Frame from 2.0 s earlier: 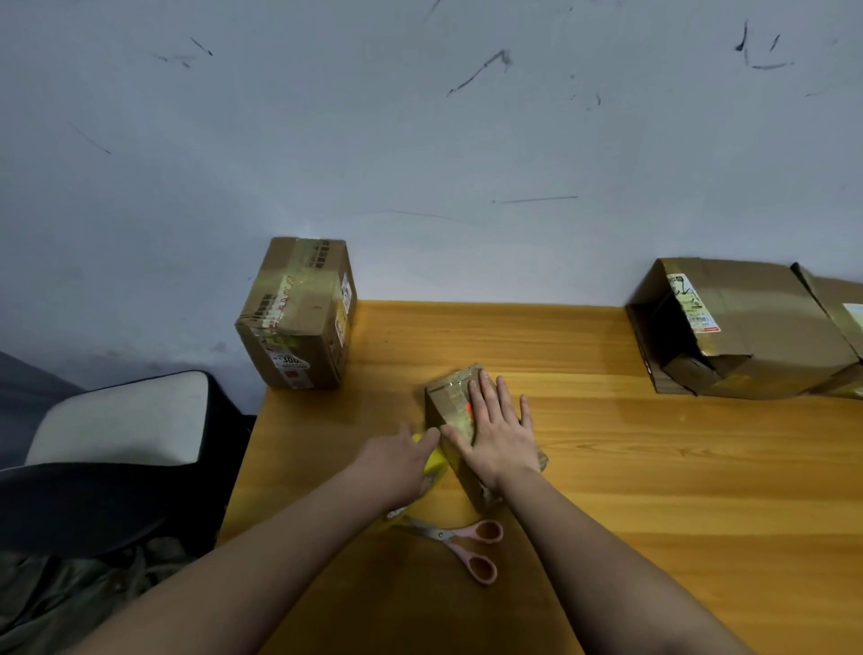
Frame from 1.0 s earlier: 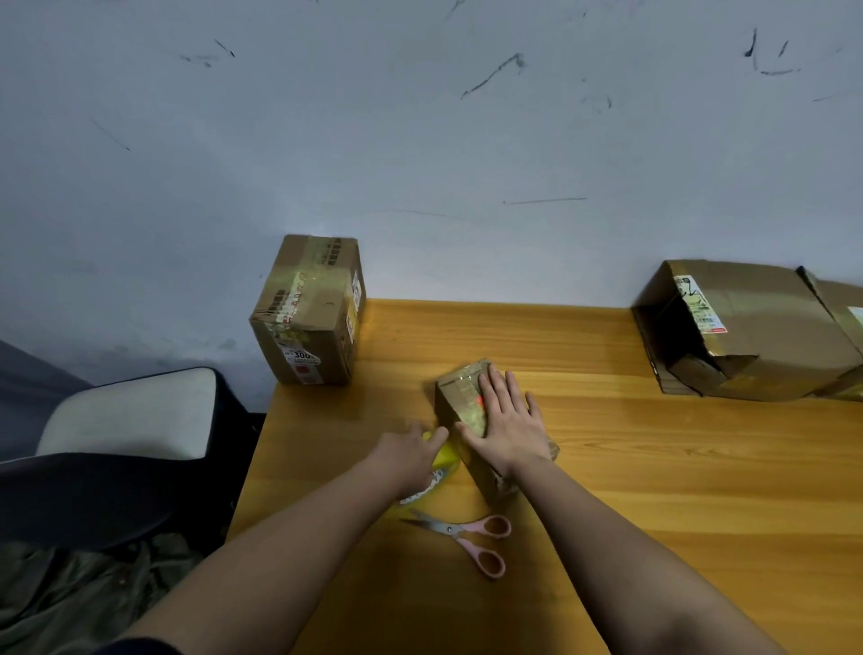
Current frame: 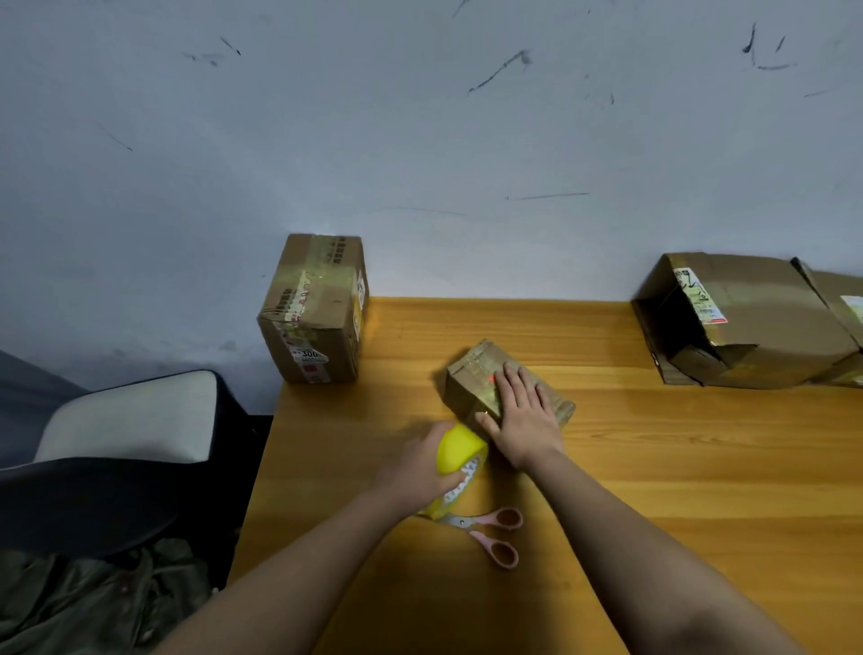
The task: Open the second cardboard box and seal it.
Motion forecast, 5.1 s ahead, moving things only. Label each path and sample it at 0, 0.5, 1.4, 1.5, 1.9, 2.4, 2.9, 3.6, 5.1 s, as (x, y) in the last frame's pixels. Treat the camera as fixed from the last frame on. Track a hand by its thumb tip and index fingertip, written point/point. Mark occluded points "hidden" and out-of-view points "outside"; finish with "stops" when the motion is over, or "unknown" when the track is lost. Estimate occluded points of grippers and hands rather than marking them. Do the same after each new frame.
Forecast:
yellow tape roll: (453, 470) (457, 473) (461, 469) (462, 469) (462, 467) (453, 474) (451, 476) (449, 476) (380, 515)
pink-handled scissors: (473, 525) (469, 529) (551, 481) (546, 474) (523, 460) (521, 464) (514, 462) (512, 451) (485, 516)
left hand: (466, 471)/(456, 419) (474, 480)/(463, 425) (471, 487)/(457, 431) (470, 488)/(458, 432) (469, 488)/(457, 428) (465, 494)/(441, 433) (460, 492)/(452, 458) (455, 492)/(442, 443) (376, 598)/(389, 523)
right hand: (477, 407)/(498, 367) (484, 540)/(502, 536) (548, 494)/(565, 497) (540, 487)/(562, 500) (519, 473)/(543, 482) (522, 483)/(542, 489) (511, 477)/(532, 489) (504, 458)/(497, 458) (500, 539)/(515, 525)

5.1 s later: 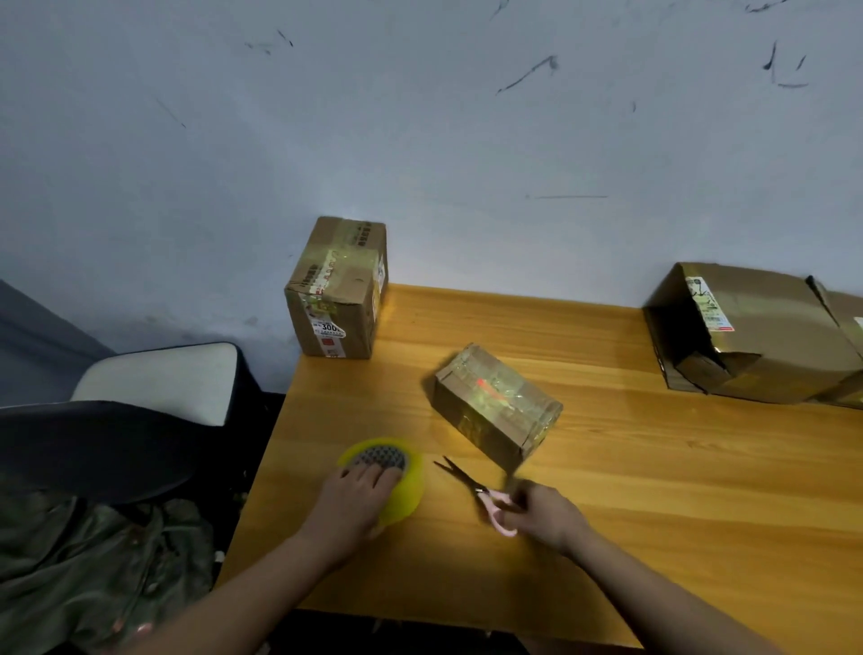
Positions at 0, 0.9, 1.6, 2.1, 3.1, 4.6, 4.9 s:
small taped cardboard box: (495, 405) (490, 402) (499, 405) (501, 407) (508, 417) (490, 424) (493, 424)
yellow tape roll: (382, 481) (382, 507) stops
pink-handled scissors: (480, 492) (457, 508) stops
left hand: (372, 552)/(389, 487) (460, 429)/(452, 389) (465, 443)/(477, 372) (465, 441)/(478, 375) (505, 394)/(497, 370) (460, 382)/(445, 386) (455, 378)/(448, 385)
right hand: (493, 513)/(508, 504) (479, 416)/(492, 387) (488, 441)/(490, 385) (492, 425)/(491, 394) (552, 388)/(581, 381) (497, 386)/(497, 387) (475, 370)/(481, 374)

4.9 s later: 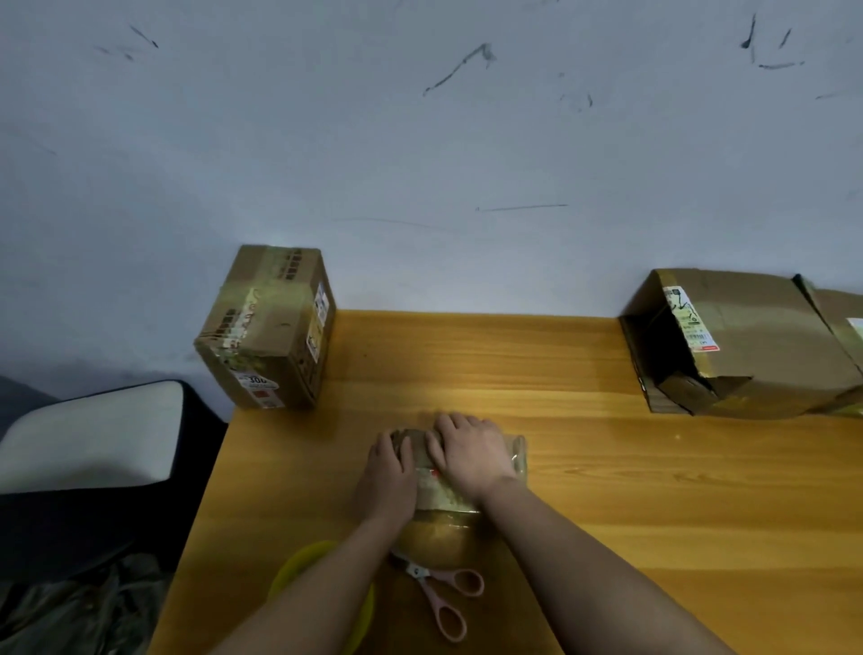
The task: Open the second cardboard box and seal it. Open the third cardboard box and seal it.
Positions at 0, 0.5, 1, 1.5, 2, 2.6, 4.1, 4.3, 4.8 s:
small taped cardboard box: (456, 475) (462, 487) (485, 466) (412, 399) (360, 338) (360, 327) (349, 329) stops
large open cardboard box marked 12: (736, 342) (736, 342) (736, 342) (736, 342) (736, 342) (736, 342) (736, 342) (717, 344) (703, 349)
left hand: (405, 434)/(400, 438) (395, 434)/(379, 435) (481, 490)/(455, 487) (396, 419)/(384, 411) (293, 362)/(292, 333) (299, 334)/(290, 297) (734, 362)/(678, 336) (749, 346)/(681, 336) (771, 348)/(716, 381)
right hand: (424, 427)/(436, 423) (446, 456)/(455, 431) (499, 478)/(524, 460) (413, 413)/(423, 418) (357, 338)/(383, 353) (348, 341)/(381, 346) (793, 348)/(792, 327) (831, 341)/(844, 320) (818, 332)/(835, 314)

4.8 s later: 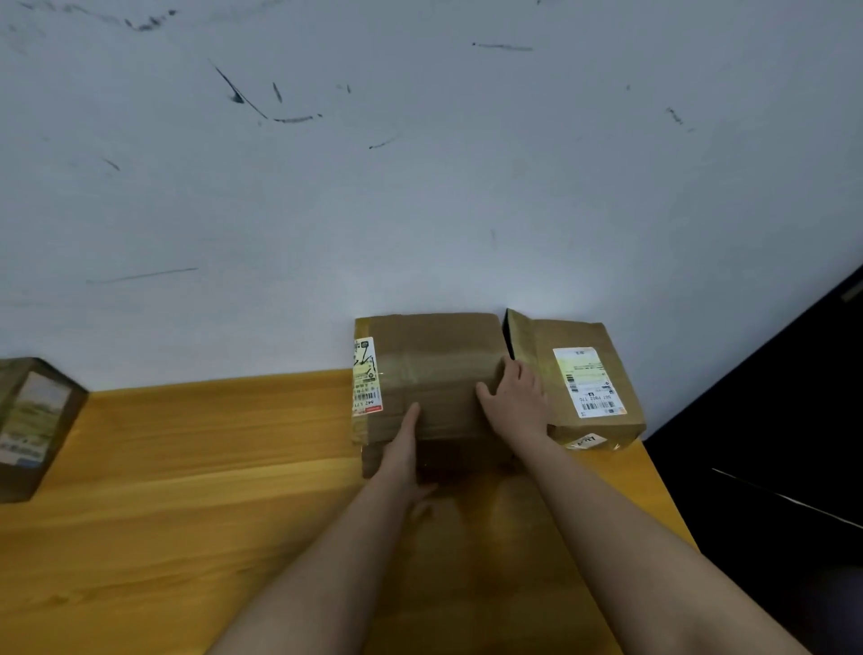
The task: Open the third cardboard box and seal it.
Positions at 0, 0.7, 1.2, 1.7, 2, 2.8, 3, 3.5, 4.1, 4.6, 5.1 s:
large open cardboard box marked 12: (438, 392) (362, 413) (245, 453) (152, 509) (98, 547) (123, 554) (90, 570) (78, 581) (59, 587) (39, 581) (25, 588)
left hand: (425, 403)/(406, 437) (309, 441)/(305, 442) (67, 545)/(84, 523) outside outside outside outside outside outside outside outside
right hand: (481, 377)/(508, 353) (409, 410)/(447, 390) (228, 477)/(294, 461) (108, 542)/(181, 523) (46, 614)/(126, 584) outside (6, 649)/(81, 602) outside outside outside outside

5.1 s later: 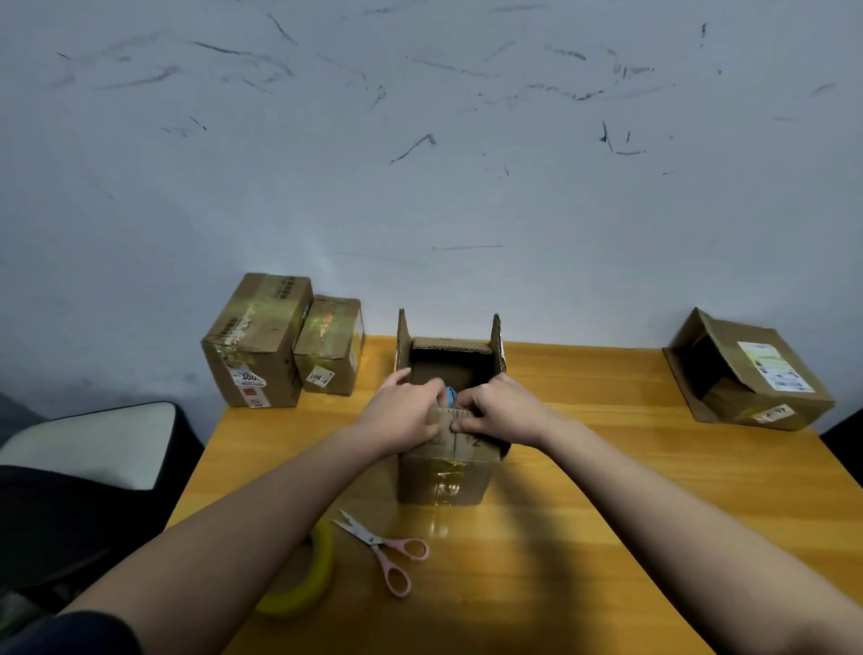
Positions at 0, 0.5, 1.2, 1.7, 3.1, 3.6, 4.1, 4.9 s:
yellow tape roll: (289, 565) (289, 565) (316, 504) (333, 446) (348, 441) (343, 457) (311, 499) (278, 523)
left hand: (441, 414)/(444, 396) (331, 481)/(325, 479) (333, 528)/(326, 500) (341, 469)/(345, 428) (350, 396)/(355, 419) (351, 439)/(331, 449) (320, 476)/(325, 474) (308, 487)/(298, 483)
right hand: (448, 421)/(459, 419) (441, 404)/(442, 388) (332, 511)/(352, 453) (347, 432)/(357, 391) (368, 364)/(378, 372) (365, 381)/(367, 391) (328, 391)/(336, 393) (308, 431)/(311, 432)

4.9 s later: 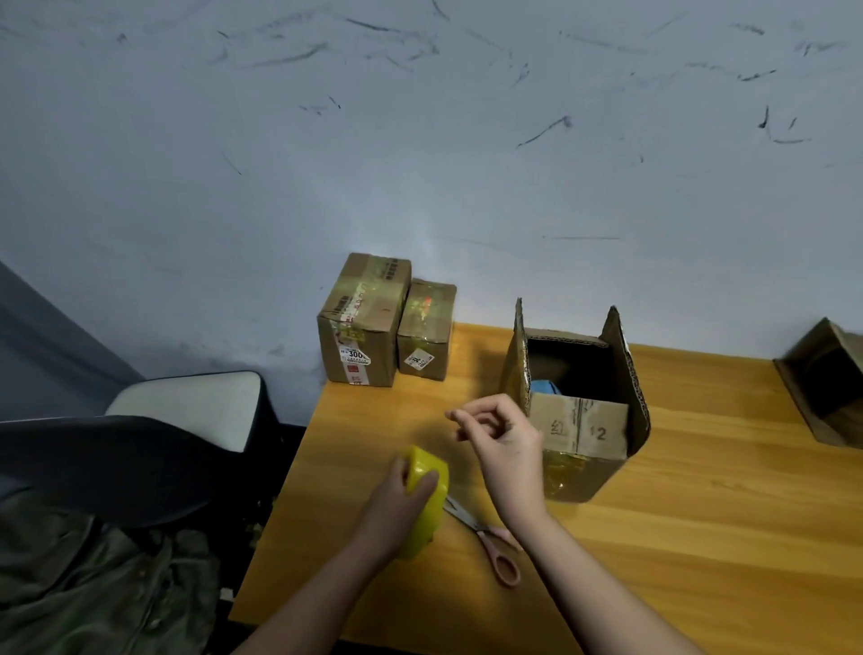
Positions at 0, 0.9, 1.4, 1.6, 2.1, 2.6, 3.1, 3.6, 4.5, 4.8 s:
yellow tape roll: (422, 500) (413, 520) (420, 510) (417, 505) (413, 504) (406, 507) (398, 511) (401, 517) (400, 501) (401, 499)
pink-handled scissors: (481, 531) (481, 531) (481, 531) (481, 531) (483, 530) (484, 510) (462, 510) (448, 499) (450, 497) (458, 475)
left hand: (443, 468)/(425, 462) (423, 463)/(427, 462) (414, 444)/(434, 442) (413, 446)/(433, 441) (407, 434)/(426, 456) (406, 432)/(424, 459) (403, 437)/(420, 466) (404, 437)/(420, 467) (403, 497)/(363, 420) (410, 501)/(372, 420)
right hand: (457, 412)/(462, 414) (416, 457)/(421, 449) (420, 440)/(422, 439) (429, 435)/(431, 434) (487, 527)/(503, 514) (501, 542)/(512, 540) (465, 561)/(497, 514) (457, 529)/(486, 492) (457, 519)/(485, 496) (466, 497)/(490, 482)

